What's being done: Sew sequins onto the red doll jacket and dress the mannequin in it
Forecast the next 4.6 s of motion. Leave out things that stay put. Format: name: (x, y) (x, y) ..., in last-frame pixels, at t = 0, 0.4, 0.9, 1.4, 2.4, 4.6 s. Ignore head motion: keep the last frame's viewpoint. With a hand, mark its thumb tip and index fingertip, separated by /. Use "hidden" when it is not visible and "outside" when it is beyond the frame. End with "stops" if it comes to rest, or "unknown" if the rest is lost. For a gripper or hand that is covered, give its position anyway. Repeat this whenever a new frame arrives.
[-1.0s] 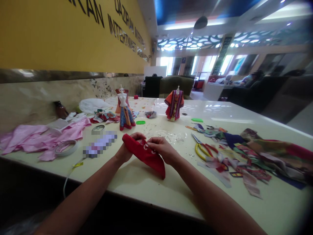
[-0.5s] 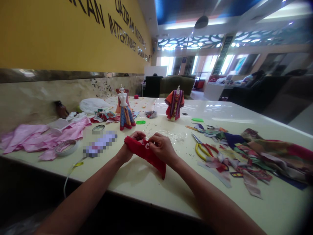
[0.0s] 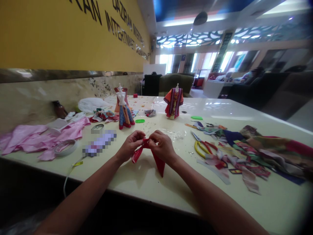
red doll jacket: (147, 147) (150, 151) (150, 151) (150, 151) (145, 150) (117, 93)
left hand: (145, 141)/(144, 136) (145, 140)/(145, 139) (145, 140)/(145, 140) (143, 140)/(141, 140) (141, 140)/(141, 140) (117, 87)/(117, 87)
right hand: (151, 140)/(149, 143) (151, 139)/(148, 142) (152, 139)/(149, 141) (152, 137)/(150, 139) (147, 143)/(150, 144) (117, 87)/(118, 85)

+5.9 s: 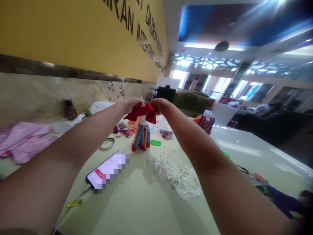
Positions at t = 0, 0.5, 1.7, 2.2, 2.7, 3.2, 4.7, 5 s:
red doll jacket: (142, 111) (143, 112) (149, 111) (165, 166) (168, 177) (160, 169) (176, 177) (170, 171)
small mannequin with blue and orange skirt: (142, 129) (142, 129) (148, 139) (150, 201) (154, 202) (157, 205) (155, 208) (155, 208)
left hand: (146, 105)/(145, 104) (145, 108)/(144, 106) (135, 100)/(143, 100) (146, 169)/(150, 145) (162, 190)/(162, 158) unknown
right hand: (146, 106)/(147, 104) (148, 109)/(150, 107) (148, 126)/(151, 122) (160, 193)/(160, 166) (160, 193)/(158, 172) (161, 203)/(158, 186) (201, 179)/(183, 160) (181, 185)/(178, 166)

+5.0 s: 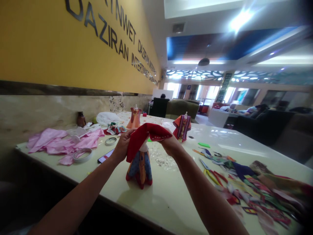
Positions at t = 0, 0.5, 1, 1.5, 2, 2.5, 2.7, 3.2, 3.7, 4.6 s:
red doll jacket: (144, 133) (142, 138) (140, 140) (142, 139) (141, 140) (143, 140) (143, 140) (142, 141) (140, 138) (144, 137)
left hand: (141, 136)/(142, 131) (142, 140)/(142, 131) (141, 139)/(141, 133) (146, 147)/(144, 135) (145, 146)/(143, 136) (147, 147)/(145, 136) (146, 148)/(145, 137) (146, 146)/(144, 135) (142, 143)/(142, 140) (136, 137)/(137, 133)
right hand: (149, 136)/(148, 130) (149, 136)/(147, 136) (150, 138)/(146, 135) (153, 136)/(146, 134) (152, 139)/(148, 143) (153, 135)/(149, 135) (153, 135)/(150, 135) (153, 139)/(152, 143) (148, 147)/(147, 150) (149, 147)/(149, 150)

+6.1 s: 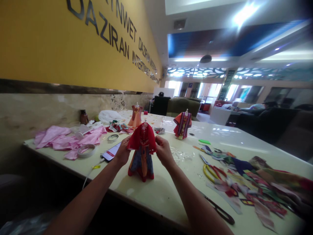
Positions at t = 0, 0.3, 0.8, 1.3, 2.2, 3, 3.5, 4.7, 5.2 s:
left hand: (138, 139)/(141, 135) (133, 136)/(136, 132) (135, 125)/(140, 129) (140, 125)/(144, 125) (141, 124)/(141, 129) (142, 139)/(141, 130) (131, 142)/(131, 132) (136, 140)/(134, 134) (136, 142)/(136, 137)
right hand: (151, 141)/(152, 145) (153, 140)/(150, 141) (152, 124)/(149, 135) (147, 128)/(146, 129) (150, 124)/(150, 132) (153, 139)/(151, 131) (162, 142)/(158, 133) (148, 140)/(148, 134) (150, 142)/(149, 135)

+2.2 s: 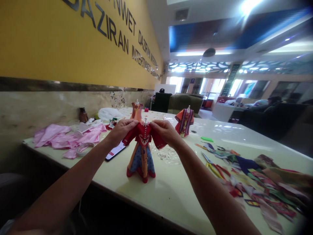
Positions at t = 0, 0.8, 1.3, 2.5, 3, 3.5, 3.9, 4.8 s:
left hand: (140, 122)/(140, 128) (141, 138)/(140, 128) (129, 141)/(130, 130) (134, 139)/(132, 132) (135, 141)/(135, 135) (135, 143)/(135, 139) (130, 149)/(128, 138) (128, 146)/(125, 137)
right hand: (149, 122)/(150, 131) (153, 137)/(151, 130) (163, 141)/(159, 131) (148, 139)/(148, 133) (149, 141)/(149, 134) (149, 143)/(149, 136) (155, 148)/(155, 139) (162, 138)/(159, 139)

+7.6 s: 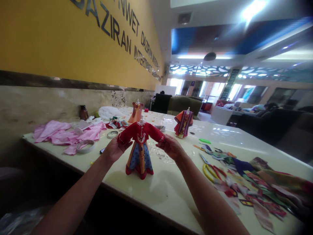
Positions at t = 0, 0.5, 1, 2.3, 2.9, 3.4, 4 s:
left hand: (124, 135)/(127, 131) (116, 134)/(126, 134) (125, 138)/(125, 131) (139, 144)/(140, 139) (136, 139)/(135, 138) (137, 140)/(136, 136) (140, 143)/(140, 139)
right hand: (162, 134)/(160, 135) (161, 138)/(157, 134) (160, 136)/(159, 138) (149, 138)/(146, 138) (148, 140)/(148, 142) (149, 143)/(148, 142) (147, 145)/(147, 146)

